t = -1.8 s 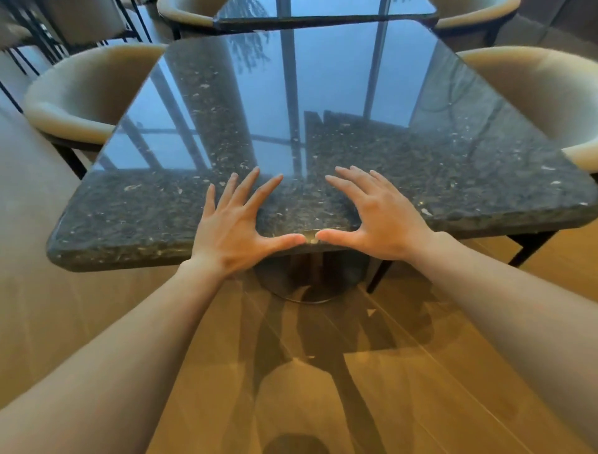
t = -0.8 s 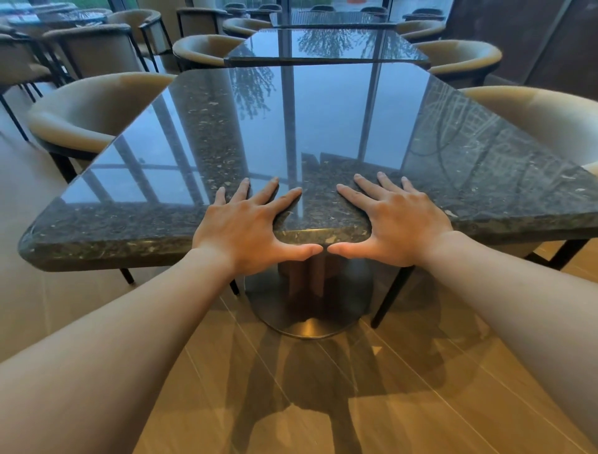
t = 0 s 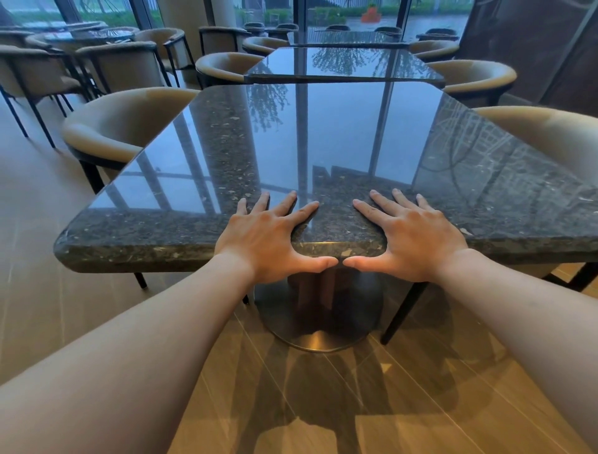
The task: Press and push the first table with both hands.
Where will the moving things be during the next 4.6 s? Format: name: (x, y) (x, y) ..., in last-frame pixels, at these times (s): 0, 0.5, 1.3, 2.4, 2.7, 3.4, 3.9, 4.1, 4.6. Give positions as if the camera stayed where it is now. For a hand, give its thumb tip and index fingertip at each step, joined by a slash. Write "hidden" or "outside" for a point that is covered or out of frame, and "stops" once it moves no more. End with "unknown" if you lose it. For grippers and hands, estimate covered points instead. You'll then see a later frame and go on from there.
dark speckled stone-top square table: (322, 142) (318, 142) (313, 140) (311, 136) (309, 136) (302, 132) (301, 131) stops
left hand: (336, 260)/(318, 195) (317, 250)/(306, 189) (304, 243)/(297, 183) (294, 233)/(290, 177) (291, 231)/(289, 175) (284, 226)/(283, 173) (279, 223)/(280, 170) (277, 221)/(279, 169) (272, 217)/(276, 167)
right hand: (345, 260)/(354, 198) (326, 251)/(341, 193) (314, 244)/(332, 189) (301, 235)/(324, 184) (299, 234)/(322, 183) (292, 229)/(317, 181) (287, 224)/(314, 178) (285, 223)/(312, 178) (281, 220)/(309, 176)

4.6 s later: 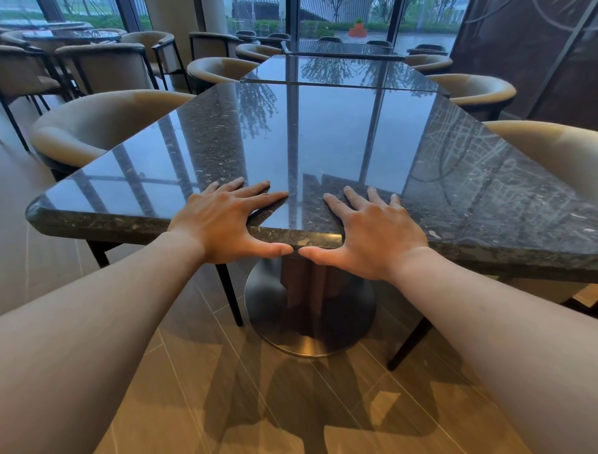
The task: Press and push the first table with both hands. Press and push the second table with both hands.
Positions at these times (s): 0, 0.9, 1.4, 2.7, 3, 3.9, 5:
dark speckled stone-top square table: (320, 140) (314, 136) (318, 136) (323, 136) (315, 135) (295, 138) (323, 147)
left hand: (293, 248)/(290, 183) (283, 239)/(283, 179) (282, 238)/(285, 179) (346, 251)/(334, 183) (344, 253)/(331, 187) (198, 233)/(214, 178) outside
right hand: (301, 249)/(327, 194) (290, 242)/(319, 189) (357, 253)/(360, 197) (399, 249)/(403, 197) (395, 250)/(404, 201) (189, 228)/(222, 185) outside

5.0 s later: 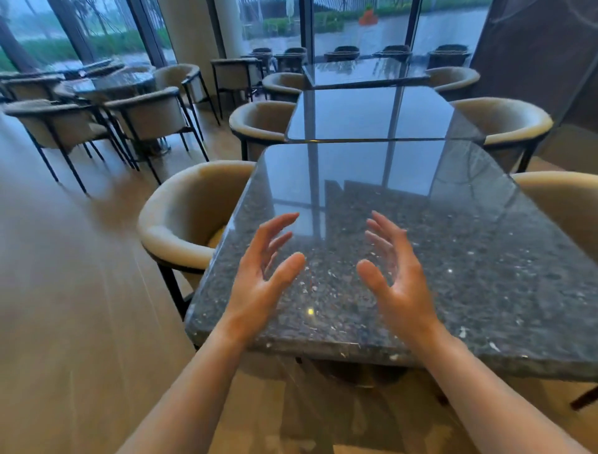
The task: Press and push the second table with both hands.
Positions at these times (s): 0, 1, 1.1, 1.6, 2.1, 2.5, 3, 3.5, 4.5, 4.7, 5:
dark speckled stone-top square table: (383, 220) (383, 220) (383, 220) (383, 220) (383, 220) (383, 220) (383, 220) (366, 216) (345, 209) (338, 207) (330, 203)
left hand: (304, 255)/(295, 216) outside outside outside outside outside (183, 79)/(212, 81) (238, 193)/(268, 185) (240, 202)/(270, 192) (238, 200)/(268, 191) (235, 198)/(268, 190)
right hand: (360, 261)/(368, 211) outside outside outside outside outside (180, 88)/(211, 96) (236, 188)/(266, 208) (236, 201)/(268, 206) stops

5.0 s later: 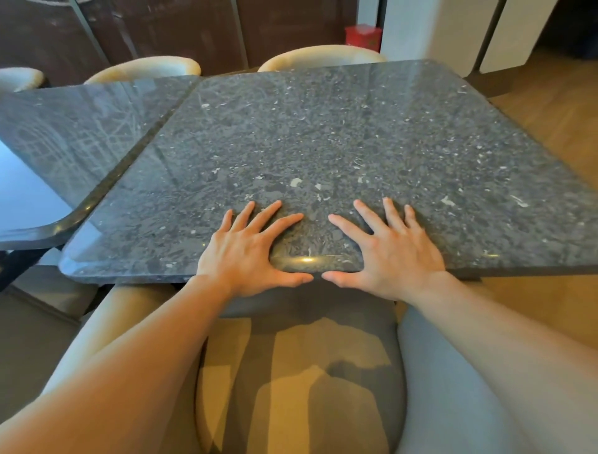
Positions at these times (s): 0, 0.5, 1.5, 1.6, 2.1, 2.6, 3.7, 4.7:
dark speckled stone-top square table: (322, 148) (321, 147) (320, 141) (319, 138) (313, 137) (262, 133) (261, 157) (272, 144)
left hand: (311, 277)/(301, 206) (310, 276)/(299, 205) (309, 258)/(300, 194) (309, 255)/(299, 191) (307, 251)/(297, 189) (192, 221)/(186, 176) (186, 259)/(196, 195) (187, 250)/(194, 194)
right hand: (325, 276)/(331, 211) (325, 274)/(328, 212) (322, 255)/(326, 201) (322, 253)/(326, 198) (319, 246)/(326, 195) (185, 250)/(205, 198) (174, 253)/(219, 193) (179, 248)/(218, 191)

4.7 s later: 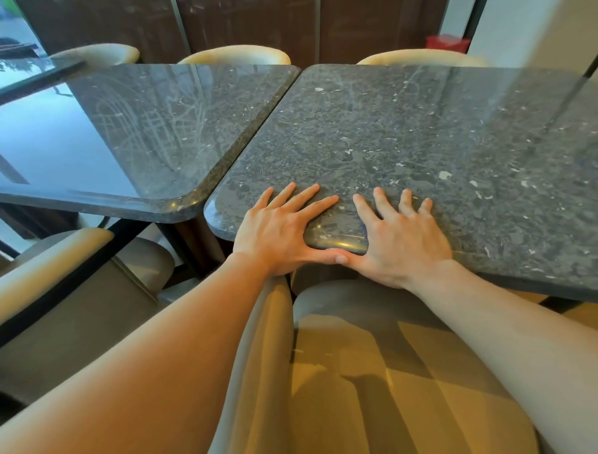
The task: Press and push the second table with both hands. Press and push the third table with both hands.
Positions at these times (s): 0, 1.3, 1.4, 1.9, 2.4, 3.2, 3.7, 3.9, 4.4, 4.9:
dark speckled stone-top square table: (444, 145) outside stops

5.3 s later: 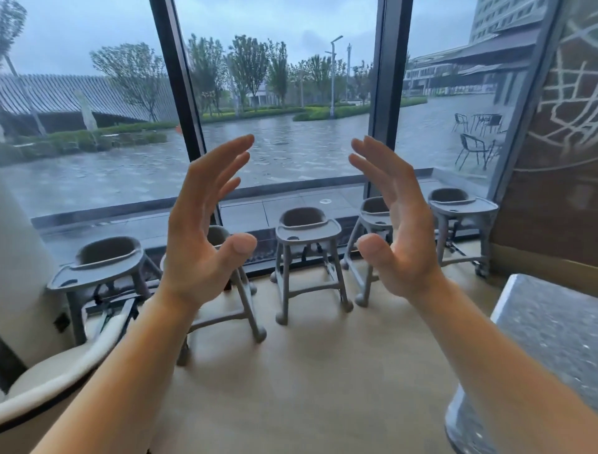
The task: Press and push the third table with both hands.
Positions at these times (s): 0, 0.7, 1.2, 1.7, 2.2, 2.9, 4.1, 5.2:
dark speckled stone-top square table: (556, 365) (556, 365) (556, 365) (556, 365) (556, 365) (556, 365) (587, 356) (588, 361)
left hand: (251, 221)/(244, 146) (334, 152)/(347, 132) (419, 160)/(439, 147) (467, 213)/(495, 213) (472, 248)/(502, 255) (490, 312)/(530, 322) (485, 316)/(529, 329) (492, 316)/(537, 330)
right hand: (361, 217)/(360, 147) (360, 164)/(386, 145) (431, 168)/(466, 160) (469, 215)/(507, 225) (475, 252)/(509, 268) (493, 320)/(526, 338) (483, 328)/(524, 355) (490, 328)/(533, 356)

